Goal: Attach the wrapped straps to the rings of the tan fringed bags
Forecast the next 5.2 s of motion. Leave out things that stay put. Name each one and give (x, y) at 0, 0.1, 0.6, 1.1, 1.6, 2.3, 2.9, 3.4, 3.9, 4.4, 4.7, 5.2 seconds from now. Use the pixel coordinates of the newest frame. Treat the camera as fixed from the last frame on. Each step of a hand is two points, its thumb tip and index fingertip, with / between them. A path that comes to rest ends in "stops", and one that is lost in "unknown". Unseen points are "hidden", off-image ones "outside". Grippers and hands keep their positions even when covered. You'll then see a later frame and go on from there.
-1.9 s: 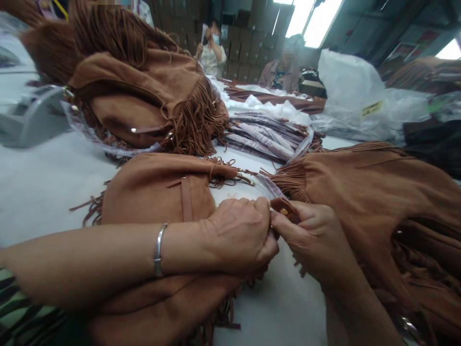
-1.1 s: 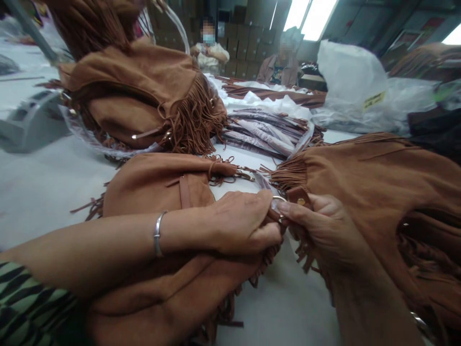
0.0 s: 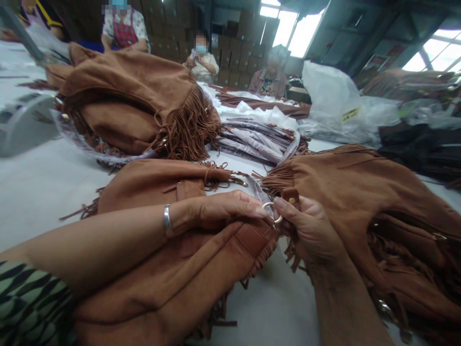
tan fringed bag: (173, 255) (176, 255) (150, 250) (150, 255) (150, 253) (147, 257) (149, 253) (154, 252) (152, 255) (161, 245) (160, 244) (161, 234)
plastic-wrapped brown strap: (262, 194) (264, 193) (249, 189) (260, 207) (262, 197) (259, 203) (263, 192) (286, 199) (260, 185) (266, 192) (261, 194) (245, 185)
left hand: (267, 216)/(274, 227) (259, 211)/(275, 223) (267, 229)/(237, 218) (270, 257)/(274, 252) (268, 235)/(253, 236) (266, 252)/(259, 248) (265, 196)/(275, 226) (264, 201)/(252, 203) (266, 224)/(248, 210) (260, 234)/(250, 206) (247, 228)/(241, 210) (235, 215)/(231, 206)
right hand: (275, 199)/(283, 215) (277, 199)/(283, 215) (272, 202)/(279, 219) (285, 224)/(289, 233) (268, 217)/(277, 228) (274, 209)/(277, 227) (260, 210)/(268, 222) (272, 200)/(278, 217) (249, 188)/(251, 197) (255, 195)/(268, 207) (246, 198)/(257, 208) (233, 194)/(237, 203)

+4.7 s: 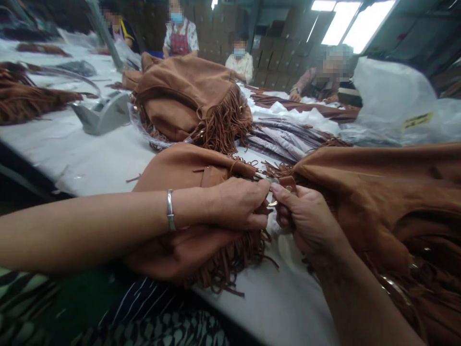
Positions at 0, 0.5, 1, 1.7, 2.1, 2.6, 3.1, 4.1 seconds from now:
tan fringed bag: (191, 211) (191, 206) (193, 210) (194, 211) (196, 210) (192, 208) (187, 207) (179, 208)
plastic-wrapped brown strap: (285, 184) (269, 177) (270, 181) (275, 183) (282, 182) (276, 179) (268, 176) (256, 177)
left hand: (267, 215)/(263, 199) (255, 204)/(253, 197) (258, 204)/(255, 197) (266, 209)/(258, 204) (267, 199)/(262, 203) (262, 195)/(256, 192) (260, 205)/(252, 198) (250, 211)/(247, 203)
right hand: (270, 184)/(279, 197) (257, 183)/(259, 192) (257, 186)/(261, 198) (265, 194)/(265, 197) (275, 189)/(279, 200) (269, 192)/(268, 194) (254, 190)/(261, 202) (250, 186)/(255, 196)

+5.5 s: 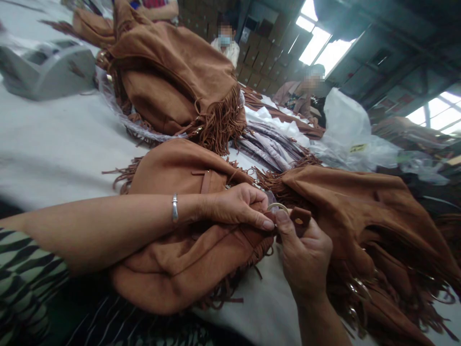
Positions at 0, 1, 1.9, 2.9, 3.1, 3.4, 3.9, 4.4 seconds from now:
left hand: (278, 231)/(258, 215) (279, 236)/(259, 223) (277, 249)/(269, 222) (264, 225)/(254, 222) (263, 224)/(253, 220) (268, 226)/(261, 218) (268, 229)/(258, 217) (264, 231)/(258, 220)
right hand: (280, 214)/(276, 216) (281, 224)/(277, 231) (280, 217)/(273, 225) (268, 213)/(276, 228) (266, 212)/(278, 223) (272, 206)/(271, 220) (269, 209)/(270, 220) (269, 215)/(264, 218)

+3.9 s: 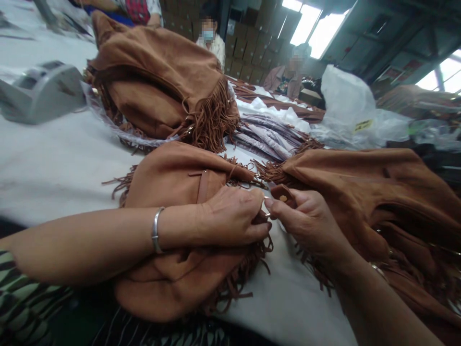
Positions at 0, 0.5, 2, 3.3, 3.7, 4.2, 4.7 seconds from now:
tan fringed bag: (187, 231) (185, 227) (186, 227) (178, 229) (184, 230) stops
left hand: (269, 219)/(258, 208) (265, 221)/(259, 210) (268, 215)/(262, 194) (267, 212)/(261, 204) (268, 212)/(263, 210) stops
right hand: (266, 198)/(269, 209) (268, 204)/(264, 208) (266, 197)/(269, 203) (265, 204)/(268, 215) (271, 201)/(279, 207) (265, 195)/(271, 201) (271, 202)/(271, 208)

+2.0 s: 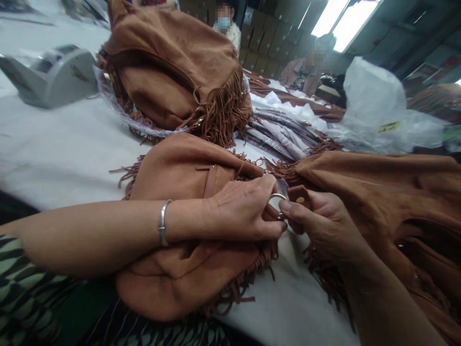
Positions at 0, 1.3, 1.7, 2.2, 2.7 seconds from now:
tan fringed bag: (191, 226) (182, 228) (188, 230) stops
plastic-wrapped brown strap: (287, 191) (292, 201) (296, 191) (291, 192) (297, 199)
left hand: (279, 222)/(273, 198) (279, 219)/(271, 209) (280, 219)/(273, 215) (280, 223)/(267, 214) (277, 222)/(270, 216)
right hand: (279, 202)/(281, 208) (278, 210)/(279, 222) (285, 206)/(293, 214) (277, 199)/(283, 207) (284, 208)/(283, 214)

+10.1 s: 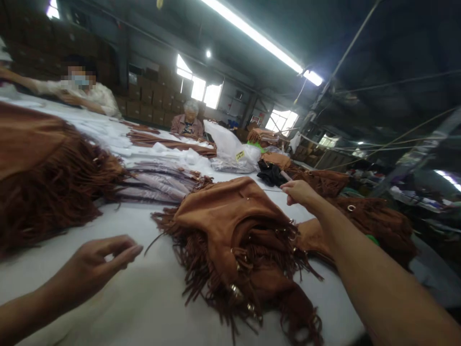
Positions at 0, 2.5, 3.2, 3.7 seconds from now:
tan fringed bag: (227, 216) outside (45, 281) (80, 249)
plastic-wrapped brown strap: hidden hidden (171, 185) (198, 128)
right hand: (282, 188)/(281, 189) (160, 322)/(139, 328) (163, 191)/(167, 186) (186, 132)/(186, 134)

